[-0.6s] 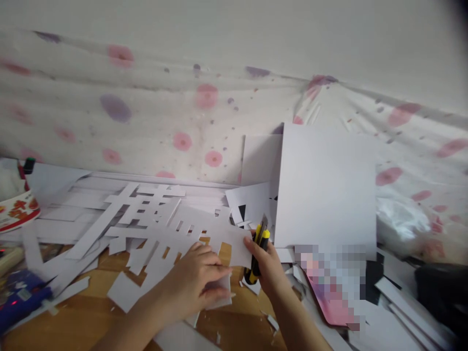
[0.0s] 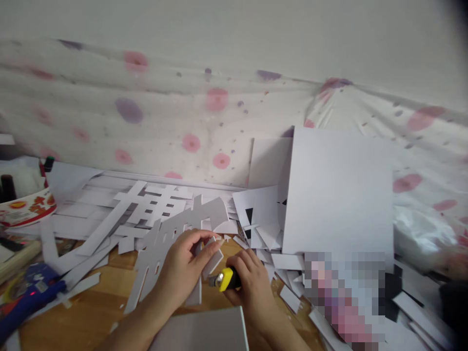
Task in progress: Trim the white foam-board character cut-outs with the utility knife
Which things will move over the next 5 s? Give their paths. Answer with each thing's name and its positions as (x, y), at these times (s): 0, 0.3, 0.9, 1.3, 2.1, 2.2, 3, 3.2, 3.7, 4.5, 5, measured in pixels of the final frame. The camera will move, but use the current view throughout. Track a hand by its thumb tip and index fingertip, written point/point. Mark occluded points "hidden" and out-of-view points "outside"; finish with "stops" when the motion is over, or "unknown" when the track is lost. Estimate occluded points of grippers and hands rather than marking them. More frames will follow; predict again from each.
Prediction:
white foam-board character cut-out: (170, 246) (171, 248) (172, 247) (172, 246) (173, 245) (174, 244) (169, 221) (179, 230) (179, 236) (188, 206) (198, 209)
yellow and black utility knife: (228, 279) (224, 284) (230, 278) (227, 283) (259, 251) (260, 250) (241, 272) (252, 268) (262, 264) (243, 291) (248, 283)
left hand: (218, 241)/(218, 237) (222, 242)/(221, 240) (222, 241)/(220, 240) (222, 242)/(222, 240) (223, 245)/(222, 239) (228, 252)/(223, 239) (216, 241)/(212, 216) (233, 272)/(228, 226) (242, 283)/(236, 251) (225, 271)/(230, 256) (228, 275)/(234, 263)
right hand: (232, 282)/(226, 272) (224, 283)/(222, 272) (229, 280)/(227, 272) (228, 282)/(225, 272) (250, 254)/(252, 250) (249, 253)/(253, 251) (229, 283)/(225, 271) (237, 269)/(234, 259) (246, 260)/(243, 252) (246, 292)/(238, 282) (253, 289)/(242, 276)

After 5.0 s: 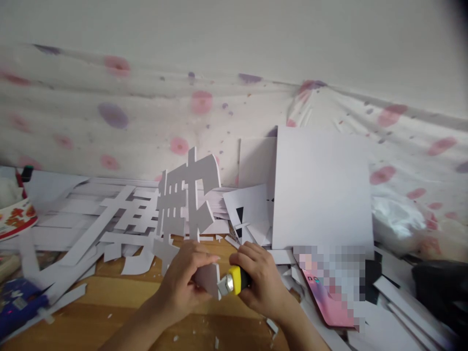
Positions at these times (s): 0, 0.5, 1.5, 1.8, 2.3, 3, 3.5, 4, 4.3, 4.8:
white foam-board character cut-out: (183, 212) (186, 213) (218, 216) (214, 233) (248, 223) (221, 224) (202, 238) (191, 247) (190, 224) (186, 227)
white foam-board character cut-out: (132, 214) (132, 214) (132, 214) (132, 214) (98, 224) (131, 229) (144, 261) (170, 262) (176, 232) (173, 237)
yellow and black utility knife: (235, 280) (240, 271) (261, 272) stops
left hand: (214, 273)/(219, 261) (214, 273)/(223, 265) (240, 312)/(250, 310) (222, 340)/(225, 334) (149, 254)/(150, 237) (171, 267)/(170, 256) (181, 292)/(186, 276) unknown
right hand: (240, 286)/(230, 274) (243, 278)/(234, 265) (266, 228)/(255, 227) (265, 236)/(259, 236) (281, 260)/(281, 256) (261, 262)/(259, 257) (228, 267)/(226, 257) (223, 271)/(222, 257) (221, 249)/(221, 240) (221, 254)/(220, 243)

